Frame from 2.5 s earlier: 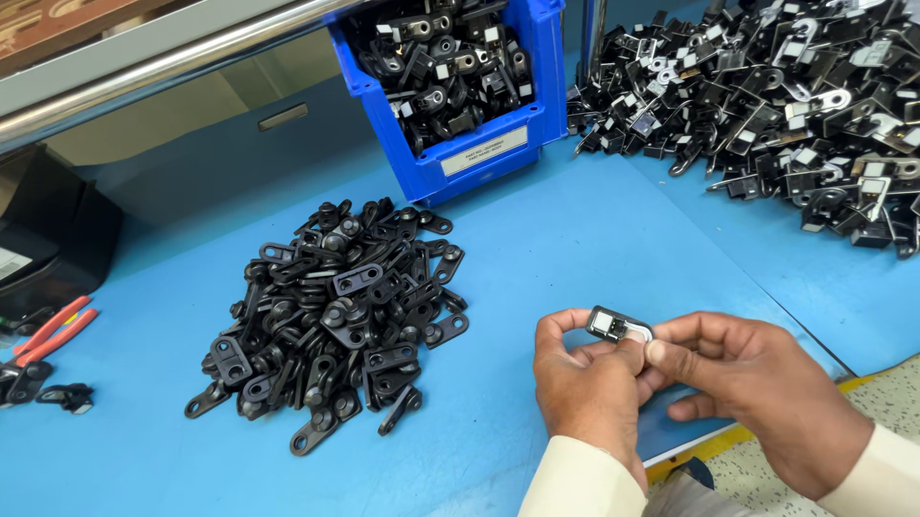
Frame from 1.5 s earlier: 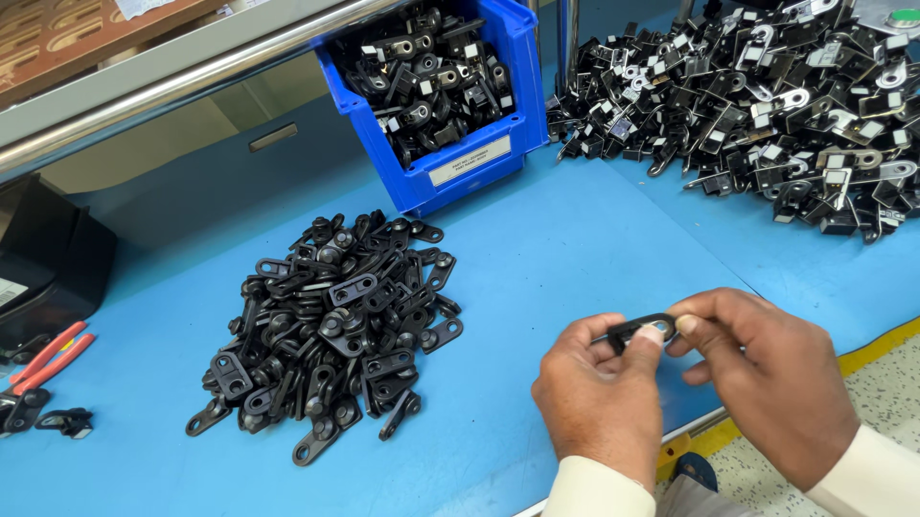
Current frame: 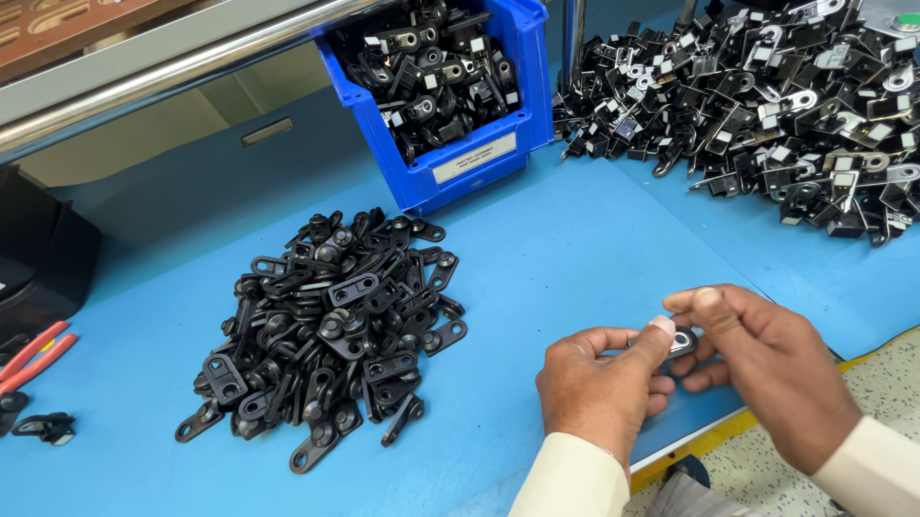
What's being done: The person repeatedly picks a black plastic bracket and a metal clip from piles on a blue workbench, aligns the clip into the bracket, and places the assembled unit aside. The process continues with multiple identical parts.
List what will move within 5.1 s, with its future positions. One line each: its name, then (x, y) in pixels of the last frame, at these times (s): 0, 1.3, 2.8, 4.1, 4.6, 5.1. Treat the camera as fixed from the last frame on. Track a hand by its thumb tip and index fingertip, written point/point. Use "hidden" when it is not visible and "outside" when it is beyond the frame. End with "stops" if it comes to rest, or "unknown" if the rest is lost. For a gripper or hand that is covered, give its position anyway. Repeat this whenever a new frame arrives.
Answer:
black bracket with fitted metal clip: (670, 343) (655, 363) hidden hidden hidden hidden
black plastic bracket: (402, 419) (402, 419) hidden (598, 360) (621, 380) (644, 351)
metal clip with white pad: hidden hidden (692, 230) (666, 290) (656, 335) (648, 354)
left hand: (660, 323)/(651, 347) (642, 383)/(630, 367) (577, 385)/(550, 378) (600, 355)/(580, 358) (616, 336)/(616, 353) (623, 342)/(616, 350)
right hand: (701, 301)/(671, 322) (683, 354)/(672, 358) (696, 225)/(670, 222) (670, 306)/(668, 266) (670, 355)/(666, 327) (655, 374)/(644, 340)

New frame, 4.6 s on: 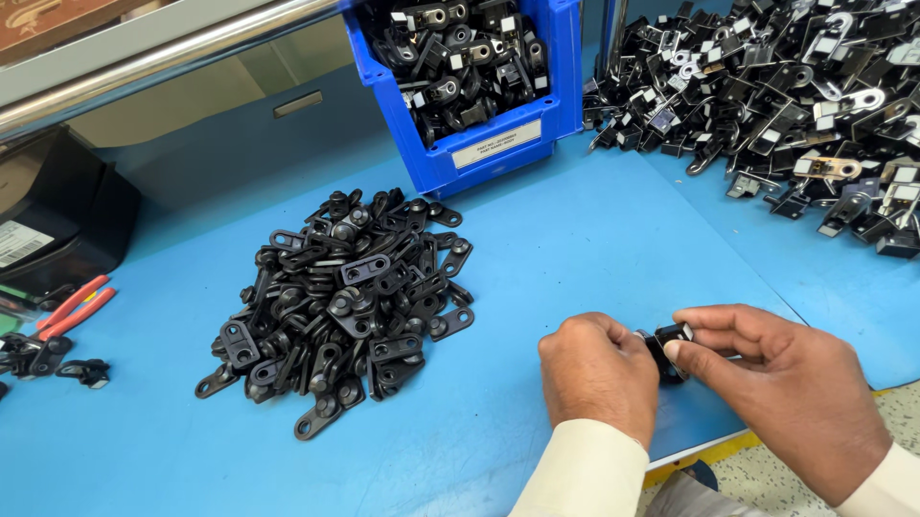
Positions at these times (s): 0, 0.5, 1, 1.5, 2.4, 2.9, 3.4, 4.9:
black plastic bracket: (630, 382) (657, 356) (647, 334) (646, 346) (666, 349) (663, 356) (657, 359) (645, 335)
metal clip with white pad: (676, 337) (664, 357) (666, 331) (651, 340) (665, 345) (664, 352) (660, 352) (641, 335)
left hand: (631, 335)/(630, 353) (638, 342)/(631, 350) (655, 348)/(643, 316) (634, 343)/(612, 325) (681, 364)/(662, 323) (670, 370)/(648, 331) (664, 363)/(647, 330) (660, 341)/(624, 324)
right hand: (688, 360)/(687, 330) (669, 377)/(662, 342) (681, 338)/(678, 323) (669, 330)/(667, 323) (684, 343)/(694, 367) (692, 342)/(689, 365) (684, 340)/(679, 360) (696, 355)/(686, 351)

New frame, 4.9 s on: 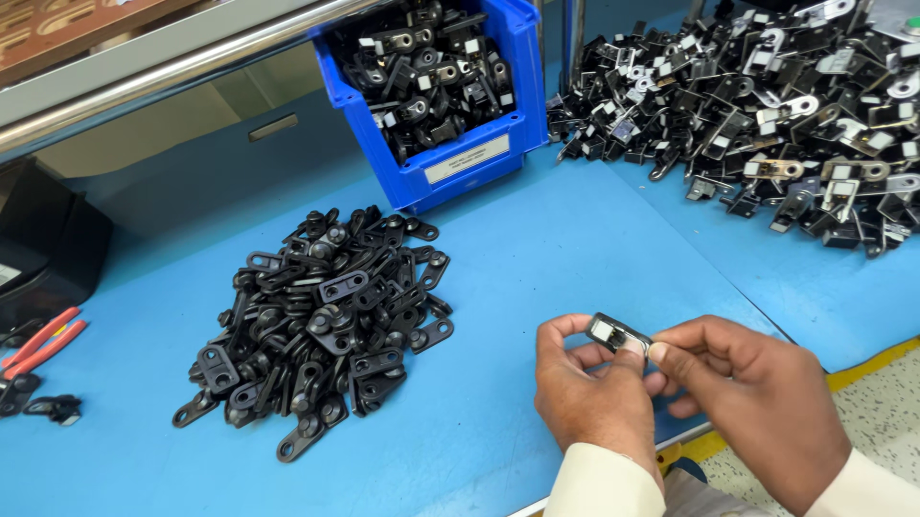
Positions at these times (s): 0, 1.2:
left hand: (632, 342)/(598, 328) (620, 315)/(606, 322)
right hand: (670, 354)/(661, 351) (686, 341)/(690, 326)

